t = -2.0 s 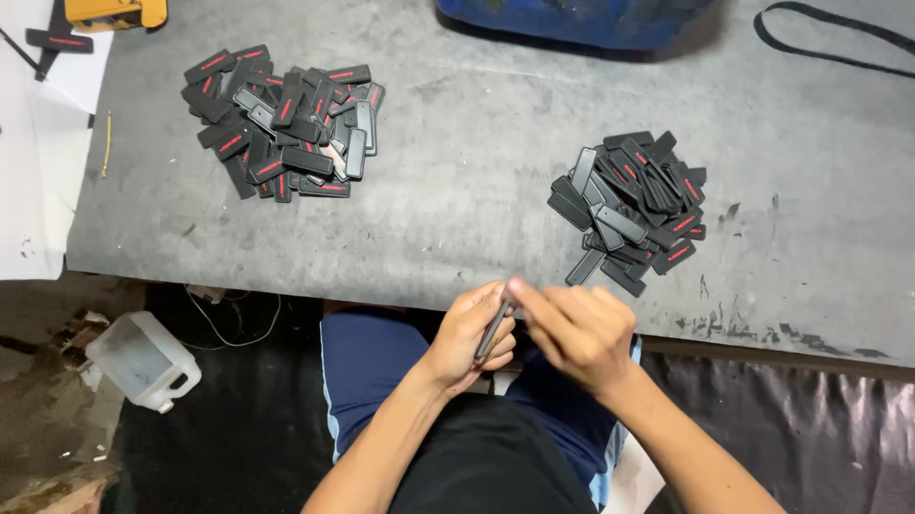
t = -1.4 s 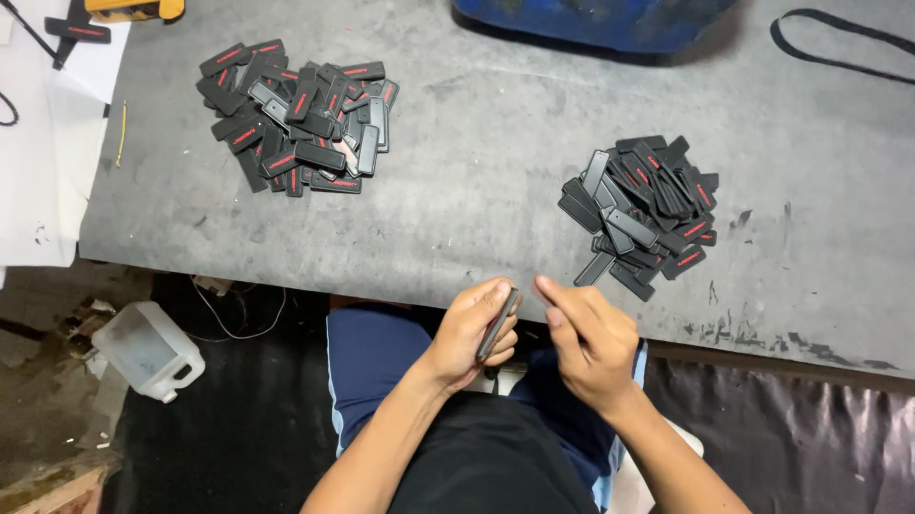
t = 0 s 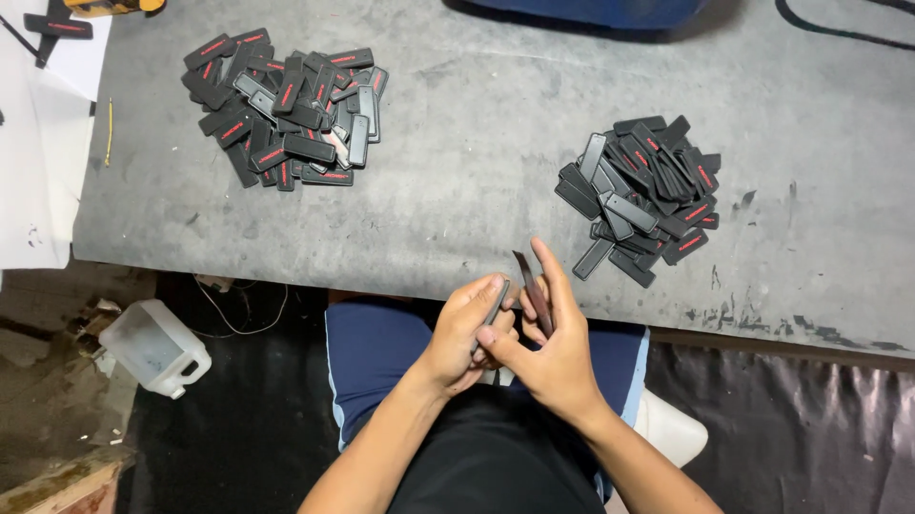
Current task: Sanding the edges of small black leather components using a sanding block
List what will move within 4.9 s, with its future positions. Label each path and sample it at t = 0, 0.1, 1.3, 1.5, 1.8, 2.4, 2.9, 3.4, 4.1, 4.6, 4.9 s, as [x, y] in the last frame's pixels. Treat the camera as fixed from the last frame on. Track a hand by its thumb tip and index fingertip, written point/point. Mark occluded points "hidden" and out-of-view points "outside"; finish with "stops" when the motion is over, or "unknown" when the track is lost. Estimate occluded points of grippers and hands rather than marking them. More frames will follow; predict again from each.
thin dark reddish sanding strip: [533, 293] [536, 290] [493, 330] [510, 300] [508, 303] [486, 338] [507, 308] [515, 300] [537, 273] [552, 255] [528, 283]
right hand: [476, 332]/[533, 242] [474, 335]/[539, 237] [508, 344]/[490, 312] [524, 321]/[510, 286] [514, 322]/[510, 286] [499, 349]/[482, 323] [518, 329]/[509, 296] [524, 315]/[518, 285] [497, 370]/[483, 340] [519, 279]/[543, 210] [470, 349]/[533, 233]

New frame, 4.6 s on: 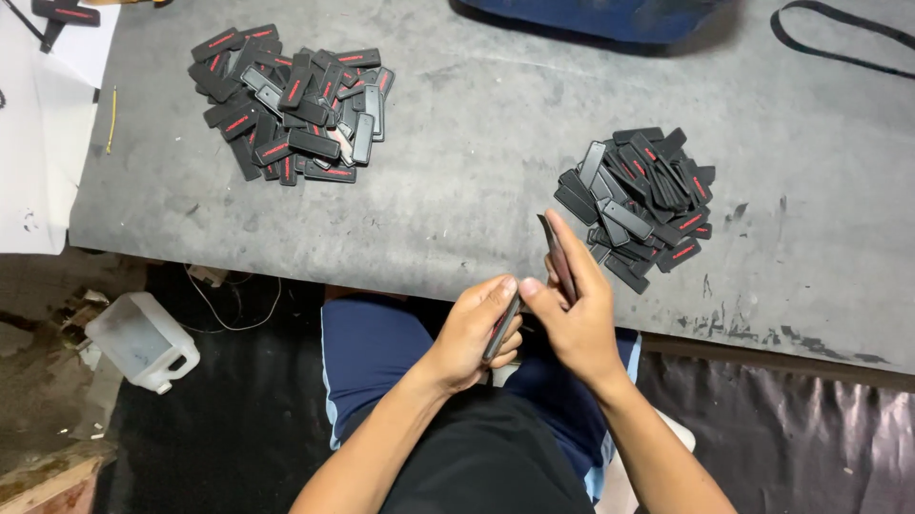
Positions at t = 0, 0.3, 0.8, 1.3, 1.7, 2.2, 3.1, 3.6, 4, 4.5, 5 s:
black leather tab with red stripe: [502, 327] [502, 318] [508, 331] [496, 307] [499, 318] [498, 319] [487, 304] [485, 310] [488, 304] [482, 309] [493, 317]
thin dark reddish sanding strip: [558, 258] [533, 285] [596, 241] [536, 320] [530, 312] [528, 311] [521, 322] [521, 320] [533, 331] [507, 328] [550, 305]
left hand: [513, 282]/[522, 306] [508, 275]/[512, 305] [514, 288]/[521, 324] [517, 304]/[521, 309] [527, 316]/[526, 329] [527, 316]/[525, 331] [504, 300]/[507, 309] [506, 303]/[511, 310] [495, 303]/[502, 315] [481, 306]/[491, 316] [494, 309]/[494, 326]
right hand: [524, 281]/[550, 215] [474, 347]/[538, 237] [574, 247]/[605, 198] [549, 337]/[541, 303] [544, 327]/[533, 296] [544, 328]/[531, 296] [539, 337]/[525, 306] [539, 332]/[524, 305] [551, 349]/[539, 317] [524, 344]/[508, 318] [536, 320]/[540, 259]

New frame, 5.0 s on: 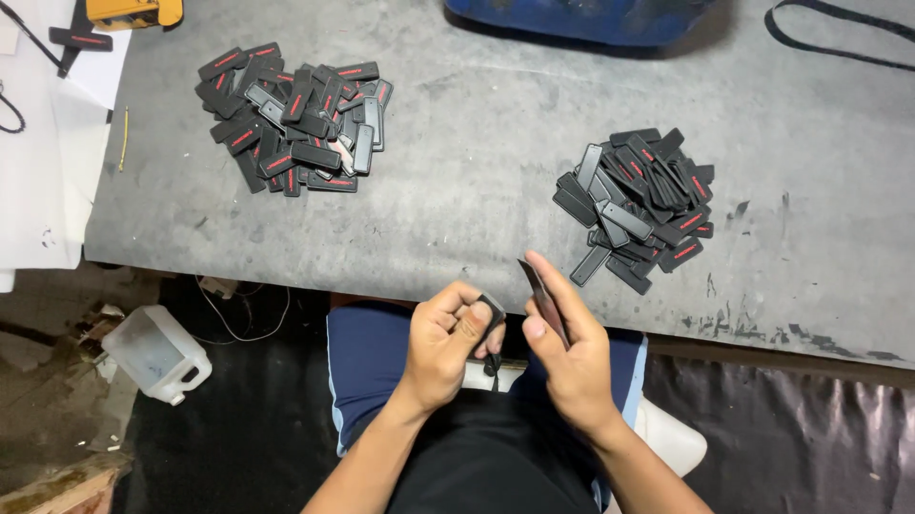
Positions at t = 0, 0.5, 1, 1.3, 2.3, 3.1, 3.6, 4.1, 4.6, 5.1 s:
black leather tab with red stripe: [488, 316] [488, 323] [495, 329] [489, 326] [480, 336] [487, 324] [490, 312] stops
thin dark reddish sanding strip: [545, 303] [550, 281] [567, 309] [565, 320] [499, 306] [495, 336] [478, 360] [469, 354] [467, 357] [463, 359]
left hand: [487, 308]/[489, 325] [505, 317]/[507, 340] [510, 333]/[513, 335] [516, 333]/[490, 314] [491, 274]/[501, 312] [499, 276]/[505, 309] [498, 272]/[495, 307] [492, 269]/[487, 306] [494, 270]/[497, 305] [491, 270]/[494, 307]
right hand: [530, 318]/[534, 258] [531, 304]/[533, 245] [538, 329]/[557, 262] [534, 327]/[566, 266] [508, 321]/[499, 292] [511, 349]/[487, 317] [504, 359]/[475, 343] [494, 357]/[471, 339] [492, 375]/[469, 343] [489, 381]/[463, 347]

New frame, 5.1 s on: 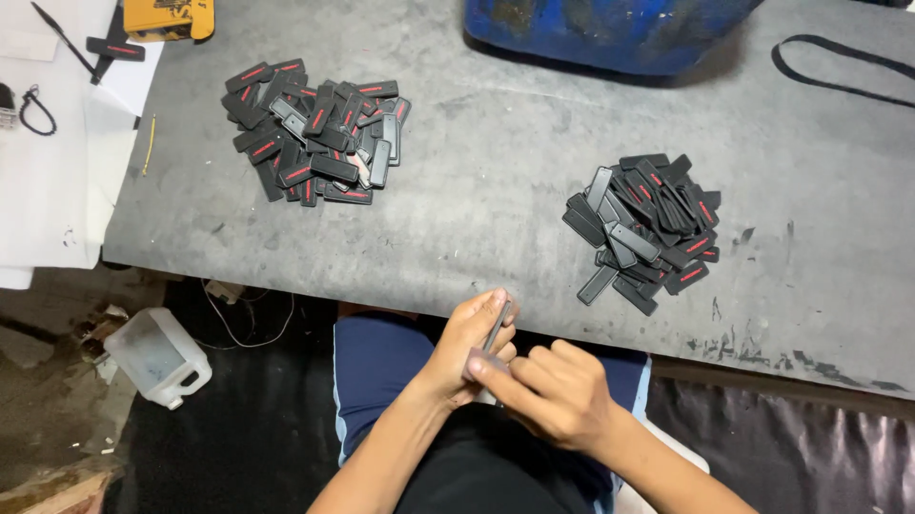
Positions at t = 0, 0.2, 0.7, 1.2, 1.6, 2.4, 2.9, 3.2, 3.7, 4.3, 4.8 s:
black leather tab with red stripe: [495, 330] [494, 337] [491, 344] [494, 348] [500, 339] [498, 345] [499, 333] [496, 333] [488, 330] [477, 318] [487, 338]
thin dark reddish sanding strip: [476, 374] [496, 344] [506, 333] [516, 328] [492, 367] [589, 269] [531, 299] [533, 301] [559, 262] [482, 345] [506, 317]
left hand: [503, 287]/[505, 324] [504, 288]/[512, 323] [507, 291]/[519, 323] [507, 288]/[512, 323] [507, 293]/[512, 327] [506, 290]/[513, 330] [495, 284]/[509, 316] [489, 283]/[504, 315] [492, 282]/[504, 310] [472, 286]/[484, 306] [488, 288]/[501, 316]
right hand: [501, 397]/[476, 362] [516, 355]/[494, 327] [523, 357]/[504, 320] [526, 346]/[514, 316] [515, 375]/[494, 357] [583, 266]/[574, 230] [487, 350]/[526, 261] [483, 372]/[533, 262] [570, 272]/[557, 235] [499, 369]/[480, 342] [520, 331]/[503, 305]

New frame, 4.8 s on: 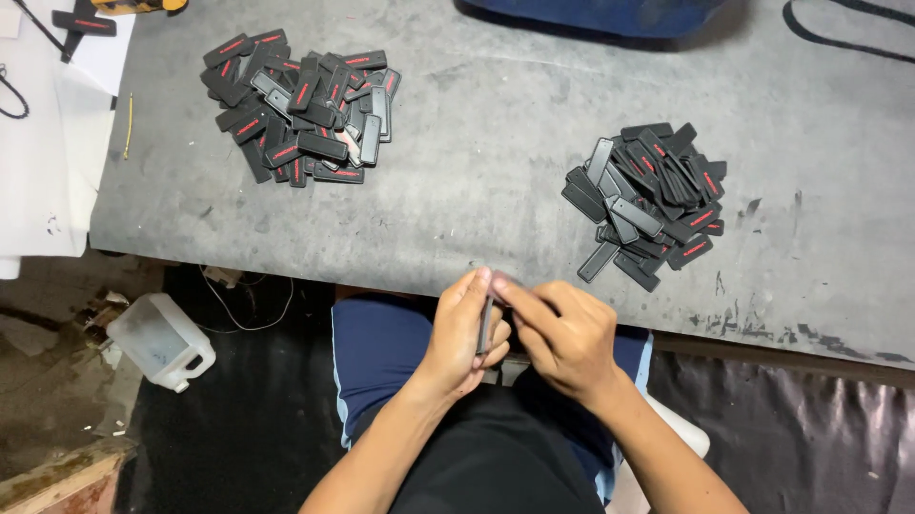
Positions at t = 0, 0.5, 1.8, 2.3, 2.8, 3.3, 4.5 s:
black leather tab with red stripe: [485, 320] [491, 322] [502, 338] [503, 340] [500, 356] [479, 327] [511, 342]
thin dark reddish sanding strip: [503, 298] [495, 337] [560, 260] [544, 283] [563, 256] [560, 287] [574, 339]
left hand: [485, 268]/[499, 297] [493, 274]/[508, 304] [505, 280]/[518, 317] [492, 284]/[510, 322] [498, 295]/[516, 334] [486, 273]/[500, 301] [498, 341]/[507, 337]
right hand: [518, 312]/[500, 286] [519, 363]/[492, 328] [538, 282]/[543, 222] [489, 347]/[536, 241] [549, 278]/[558, 222] [526, 326]/[553, 244] [578, 367]/[570, 315]

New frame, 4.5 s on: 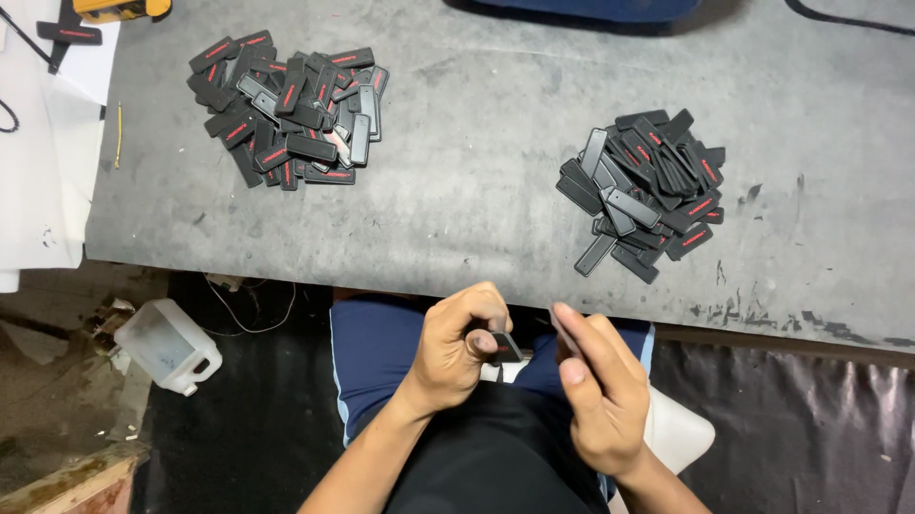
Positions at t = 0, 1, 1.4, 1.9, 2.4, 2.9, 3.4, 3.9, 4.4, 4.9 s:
black leather tab with red stripe: [500, 341] [496, 317] [496, 326] [496, 326] [483, 320] [476, 315] [481, 314] [495, 329] [492, 334] [495, 339]
thin dark reddish sanding strip: [566, 336] [534, 333] [525, 324] [524, 323] [520, 329] [529, 336] [499, 328] [526, 295] [504, 329] [515, 284]
left hand: [485, 341]/[498, 335] [512, 315]/[516, 317] [523, 323]/[528, 320] [516, 322]/[525, 318] [501, 318]/[509, 322] [474, 299]/[485, 315] [486, 313]/[506, 318] [487, 313]/[502, 341] [488, 311]/[502, 334] [492, 320]/[504, 352]
right hand: [571, 363]/[562, 310] [546, 353]/[537, 315] [539, 341]/[531, 306] [540, 338]/[530, 305] [536, 345]/[523, 313] [541, 359]/[538, 321] [520, 345]/[503, 311] [544, 310]/[516, 276] [519, 341]/[498, 310] [533, 300]/[508, 271]

